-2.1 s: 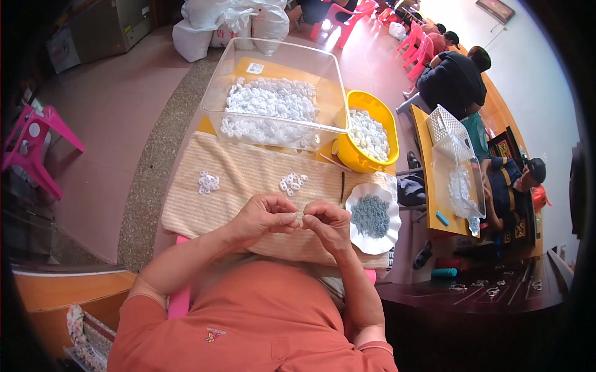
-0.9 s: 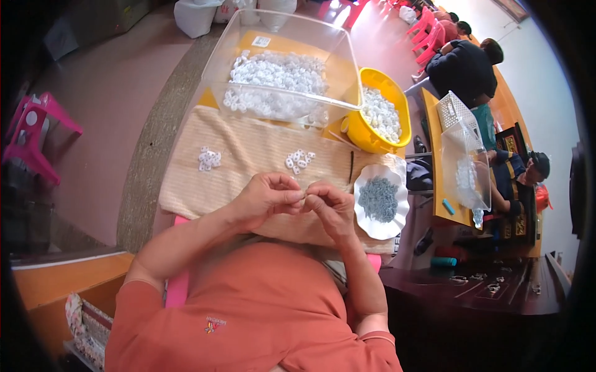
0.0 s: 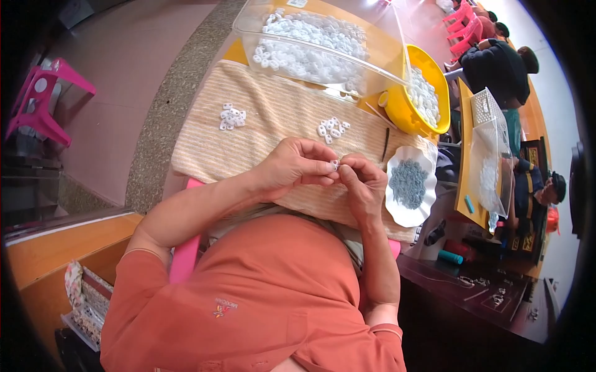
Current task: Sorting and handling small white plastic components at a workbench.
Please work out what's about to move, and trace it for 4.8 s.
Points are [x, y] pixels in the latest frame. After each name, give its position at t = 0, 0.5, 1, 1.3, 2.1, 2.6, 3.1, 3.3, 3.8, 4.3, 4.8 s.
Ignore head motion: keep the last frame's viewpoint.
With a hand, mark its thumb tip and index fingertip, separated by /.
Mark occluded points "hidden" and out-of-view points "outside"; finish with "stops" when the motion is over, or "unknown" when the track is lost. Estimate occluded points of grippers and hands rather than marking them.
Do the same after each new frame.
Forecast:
right hand: [343, 168]/[340, 164] [341, 169]/[339, 166] [343, 168]/[339, 164] [343, 167]/[338, 163] [342, 169]/[338, 166] [343, 170]/[340, 166] [349, 147]/[348, 141] [344, 139]/[344, 130] [340, 142]/[343, 136] [342, 160]/[339, 147] [336, 169]/[334, 152]

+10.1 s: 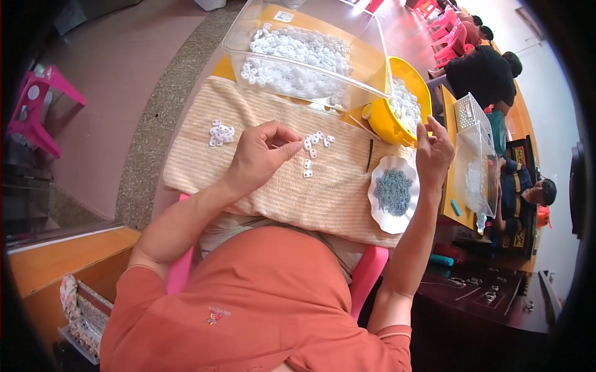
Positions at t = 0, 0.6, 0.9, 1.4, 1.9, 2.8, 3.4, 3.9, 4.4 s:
left hand: [301, 148]/[300, 145] [295, 154]/[295, 147] [296, 157]/[297, 152] [303, 162]/[302, 158] [311, 173]/[313, 170] [314, 174]/[312, 174] [314, 178]/[312, 177] [313, 178]/[312, 177] [312, 176]/[314, 172]
right hand: [422, 125]/[427, 118] [341, 175]/[344, 166] [321, 182]/[321, 174] [314, 177]/[315, 172] [317, 175]/[315, 169] [393, 210]/[395, 205] [389, 209]/[390, 202] [391, 213]/[391, 207] [385, 207]/[386, 203]

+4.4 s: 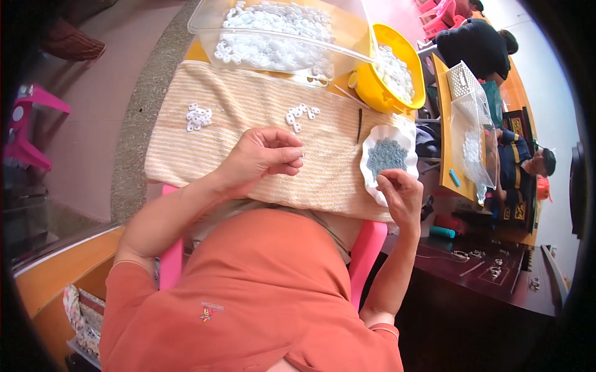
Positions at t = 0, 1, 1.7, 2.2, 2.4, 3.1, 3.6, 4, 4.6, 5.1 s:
small white plastic piece: [302, 154] [310, 169] [310, 170] [305, 180] [304, 181] [300, 174] [304, 171] [310, 161] stops
tiny grey ring: [379, 175] [322, 170] [313, 165] [312, 172] [312, 172] hidden hidden hidden hidden hidden
left hand: [296, 150]/[299, 147] [304, 164]/[311, 160] [305, 163]/[310, 167] [307, 169]/[308, 176] [307, 169]/[307, 177] [306, 161]/[304, 172] [306, 159]/[308, 169] [303, 158]/[310, 155] stops
right hand: [380, 179]/[381, 176] [328, 170]/[327, 166] [314, 170]/[317, 167] [313, 178]/[315, 173] [314, 179]/[315, 173] [330, 150]/[331, 142] [311, 170]/[312, 160] [321, 160]/[319, 158] [318, 162]/[316, 160] [316, 164]/[314, 162]

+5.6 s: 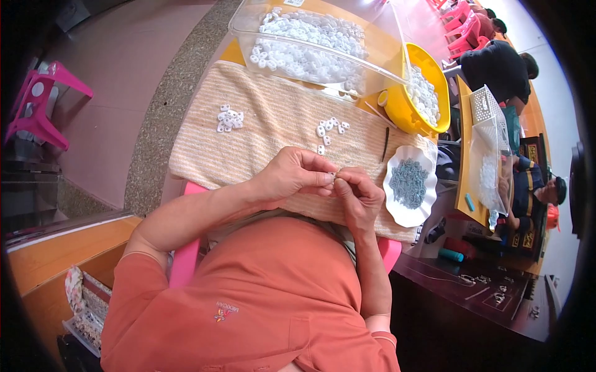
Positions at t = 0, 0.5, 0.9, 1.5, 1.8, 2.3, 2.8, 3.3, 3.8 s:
small white plastic piece: [333, 177] [334, 175] [333, 175] [332, 176] [335, 177] [336, 178] [324, 150] [315, 135] [315, 134]
left hand: [329, 176]/[335, 170] [331, 175]/[338, 169] [331, 175]/[337, 170] [330, 177]/[334, 172] [331, 176]/[335, 173] [331, 176]/[334, 173] [317, 150]/[321, 147] [307, 132]/[308, 129] [306, 132]/[309, 128]
right hand: [338, 181]/[338, 176] [340, 178]/[339, 175] [341, 179]/[339, 176] [338, 178]/[336, 176] [341, 179]/[340, 176] [342, 180]/[342, 178] [343, 147]/[344, 144] [325, 135]/[326, 132] [322, 136]/[323, 132]

